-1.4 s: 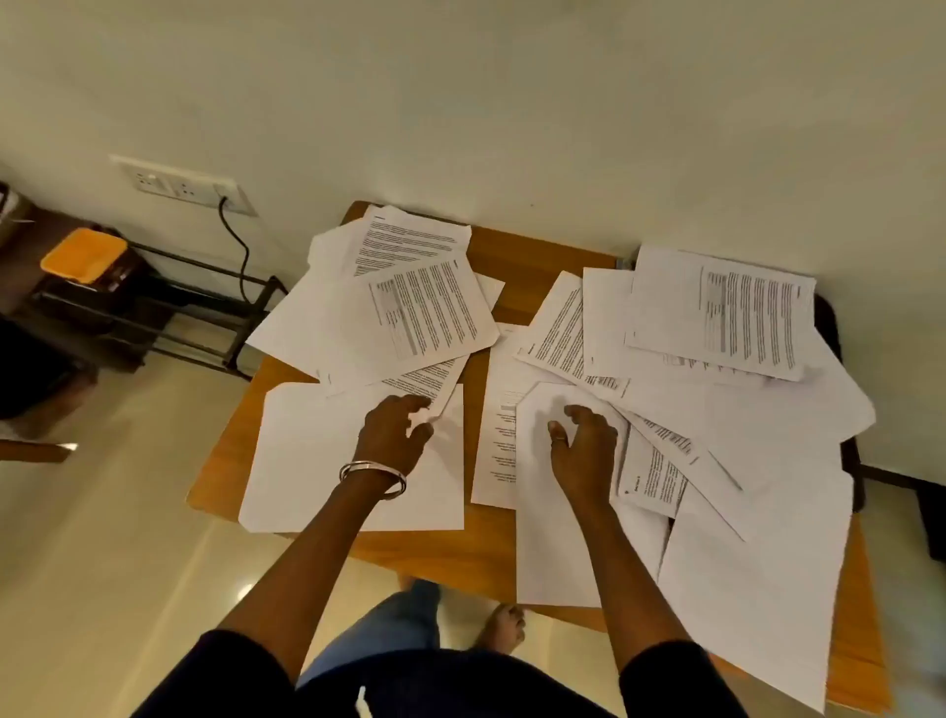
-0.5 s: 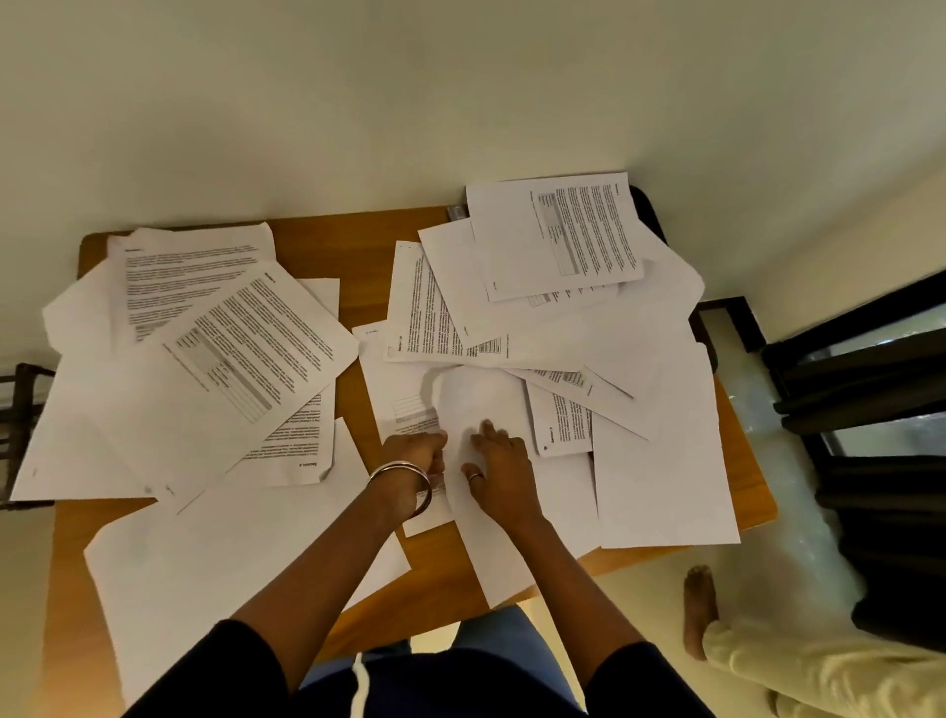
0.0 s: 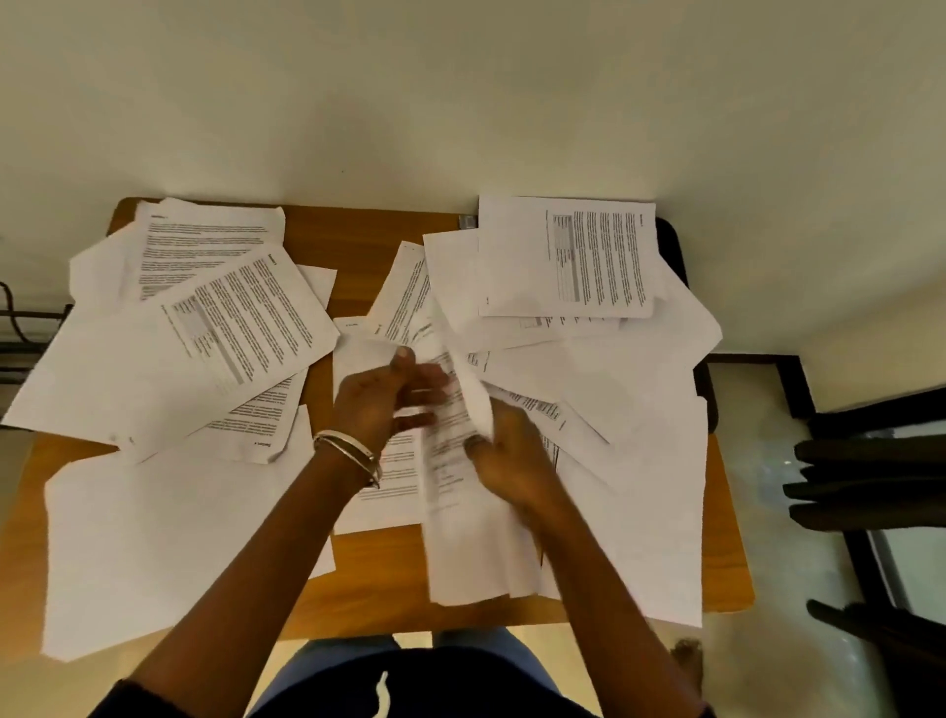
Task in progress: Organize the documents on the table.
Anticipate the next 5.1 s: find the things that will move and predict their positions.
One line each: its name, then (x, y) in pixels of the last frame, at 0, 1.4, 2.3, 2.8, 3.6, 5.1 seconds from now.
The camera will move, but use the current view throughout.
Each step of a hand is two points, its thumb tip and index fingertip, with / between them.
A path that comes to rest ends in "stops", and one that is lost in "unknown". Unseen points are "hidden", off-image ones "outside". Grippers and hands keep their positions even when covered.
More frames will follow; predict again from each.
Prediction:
Sample Health Report title page: (470, 474) (517, 491) (418, 509) (413, 495) (422, 493) (426, 503)
left hand: (413, 349)/(432, 364) (448, 449)/(434, 434) (365, 438)/(364, 447) (368, 426)/(363, 436) (373, 423)/(366, 431) (345, 372)/(339, 370)
right hand: (463, 436)/(462, 397) (557, 477)/(556, 445) (522, 401)/(519, 388) (529, 386)/(531, 369) (522, 383)/(539, 356) (509, 391)/(517, 372)

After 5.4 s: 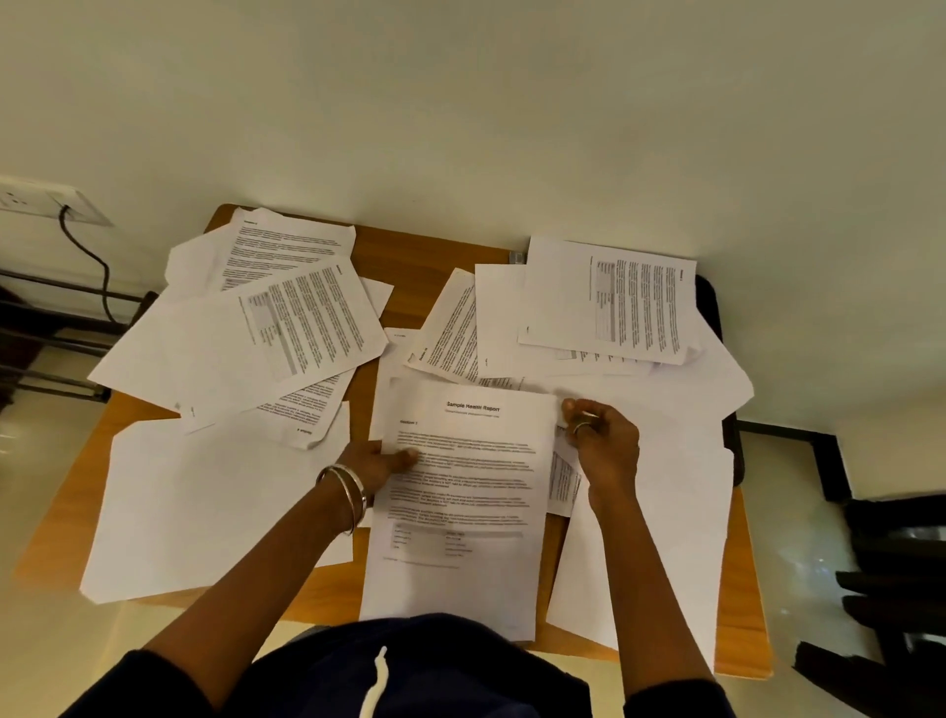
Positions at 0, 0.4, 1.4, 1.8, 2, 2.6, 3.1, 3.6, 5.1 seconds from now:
Sample Health Report title page: (463, 500) (443, 488) (428, 465) (455, 471) (446, 499) (439, 497) (436, 498) (432, 496) (375, 414)
printed sheet with text and table: (609, 299) (609, 299) (597, 319) (536, 368) (523, 437) (522, 442) (522, 446) (524, 455) (482, 474)
left hand: (425, 451)/(414, 455) (390, 436)/(384, 433) (374, 437)/(356, 426) (401, 430)/(366, 370) (414, 447)/(402, 415) (420, 474)/(405, 425) (423, 474)/(407, 425) (423, 454)/(411, 423) (412, 428)/(412, 439)
right hand: (567, 402)/(578, 401) (555, 460)/(572, 430) (553, 374)/(565, 342) (578, 431)/(566, 423) (608, 471)/(597, 470) (621, 452)/(598, 441) (598, 402)/(597, 395) (544, 338)/(551, 337) (574, 378)/(566, 374)

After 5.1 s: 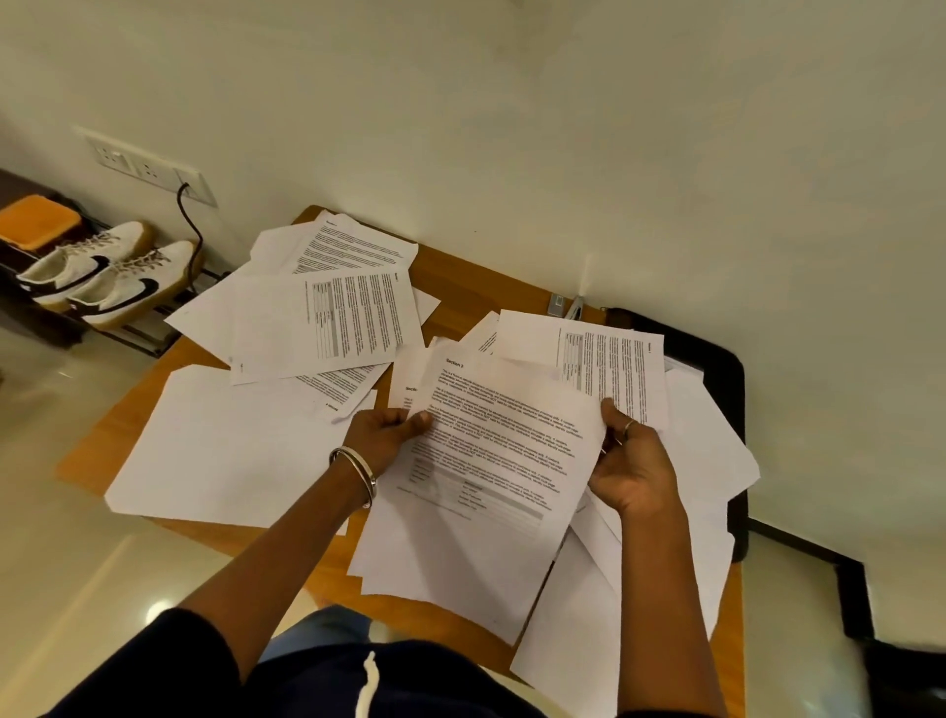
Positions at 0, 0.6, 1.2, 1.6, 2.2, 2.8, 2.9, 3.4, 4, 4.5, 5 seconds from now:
Sample Health Report title page: (402, 397) (373, 375) (371, 378) (388, 384) (397, 391) (402, 394) (405, 392) (402, 389) (298, 343) (440, 482) (506, 382)
printed sheet with text and table: (485, 481) (441, 455) (438, 479) (450, 479) (465, 491) (473, 490) (476, 491) (474, 492) (521, 474) (582, 433) (584, 272)
left hand: (431, 417)/(429, 428) (399, 398)/(395, 412) (398, 399)/(392, 415) (408, 410)/(401, 425) (419, 418)/(412, 433) (429, 421)/(422, 431) (433, 421)/(426, 430) (428, 416)/(422, 424) (287, 285)/(291, 286) (435, 405)/(411, 414) (457, 344)/(436, 323)
right hand: (589, 402)/(582, 398) (550, 376)/(546, 379) (553, 398)/(540, 413) (564, 404)/(556, 417) (577, 404)/(576, 400) (569, 411)/(569, 411) (572, 413)/(573, 413) (532, 456)/(535, 442) (581, 455)/(585, 445) (551, 469)/(549, 448) (558, 392)/(599, 380)

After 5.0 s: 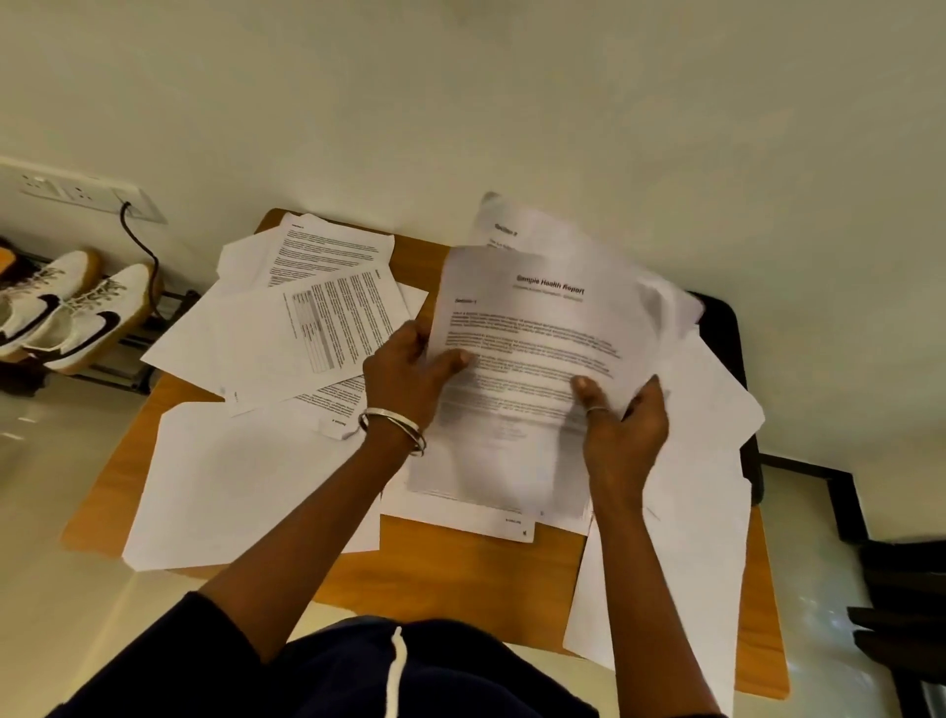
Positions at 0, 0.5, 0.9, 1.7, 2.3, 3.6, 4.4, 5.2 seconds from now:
Sample Health Report title page: (525, 378) (502, 392) (511, 353) (487, 376) (546, 402) (423, 393) (412, 401) (428, 414)
printed sheet with text and table: (591, 255) (607, 414) (643, 370) hidden hidden hidden hidden hidden
printed sheet with text and table: (582, 339) (582, 339) (582, 339) (582, 339) (582, 339) (579, 353) (573, 414) (551, 420)
left hand: (469, 347)/(443, 328) (436, 399)/(422, 393) (445, 367)/(423, 356) (437, 387)/(413, 359) (476, 400)/(474, 382) (387, 400)/(372, 396) (371, 402)/(359, 394) (383, 408)/(373, 396)
right hand: (578, 379)/(618, 362) (561, 425)/(580, 414) (575, 401)/(598, 382) (530, 433)/(549, 404) (610, 445)/(607, 436) (529, 397)/(560, 368) (514, 438)/(545, 407) (517, 484)/(529, 416)

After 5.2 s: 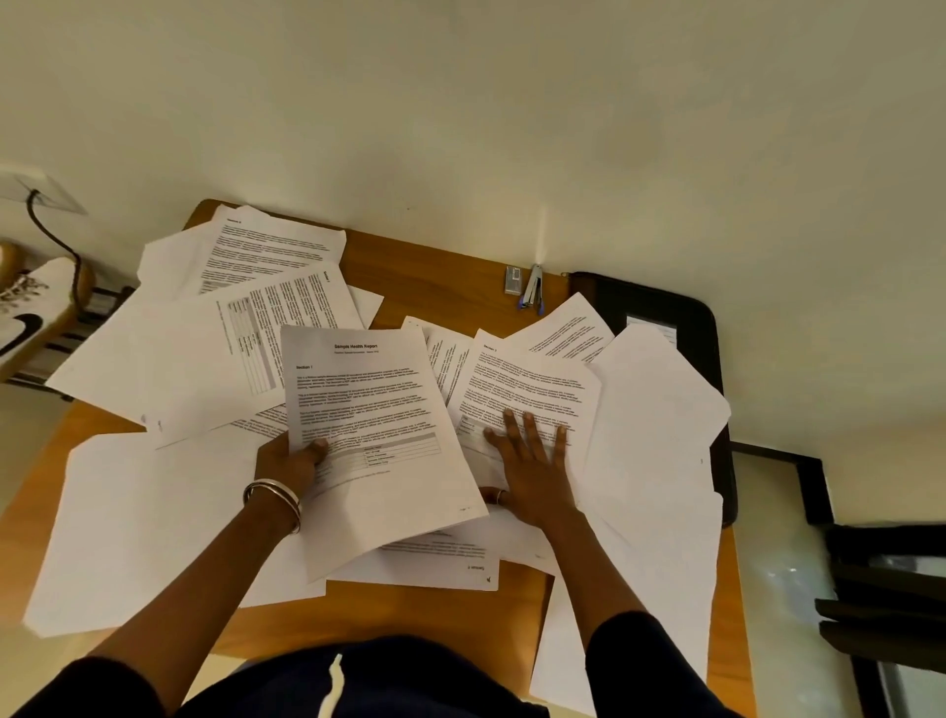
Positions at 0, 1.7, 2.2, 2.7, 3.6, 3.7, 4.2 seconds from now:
Sample Health Report title page: (378, 441) hidden hidden (438, 496) (456, 513) (461, 509) (484, 520)
printed sheet with text and table: (517, 437) hidden hidden (533, 550) (572, 560) (578, 558) (589, 455)

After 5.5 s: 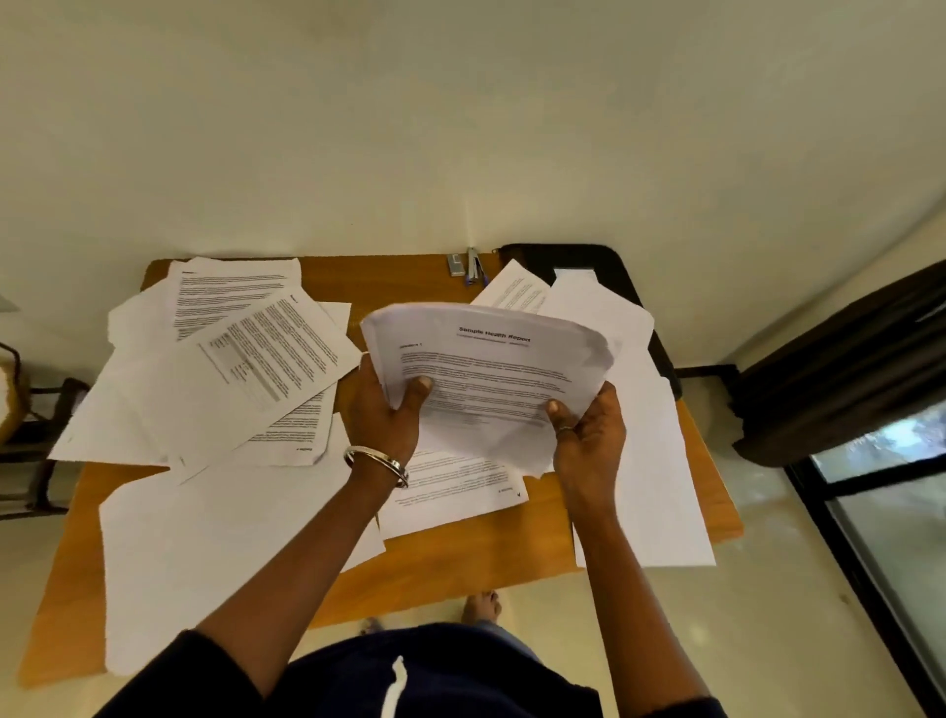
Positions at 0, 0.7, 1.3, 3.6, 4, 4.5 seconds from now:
Sample Health Report title page: (485, 385) (494, 400) (441, 428) (413, 413) (394, 416) (395, 423)
blank sheet with folded corners: (594, 318) (594, 318) (598, 341) (613, 351) stops
left hand: (431, 375)/(398, 347) (440, 424)/(425, 398) (402, 433)/(386, 408) (388, 441)/(375, 463) (369, 445)/(360, 468) (369, 449)/(357, 476)
right hand: (552, 404)/(571, 375) (536, 459)/(539, 432) (561, 408)/(573, 384) (550, 491)/(544, 452) (553, 488)/(551, 471) (548, 495)/(551, 465)

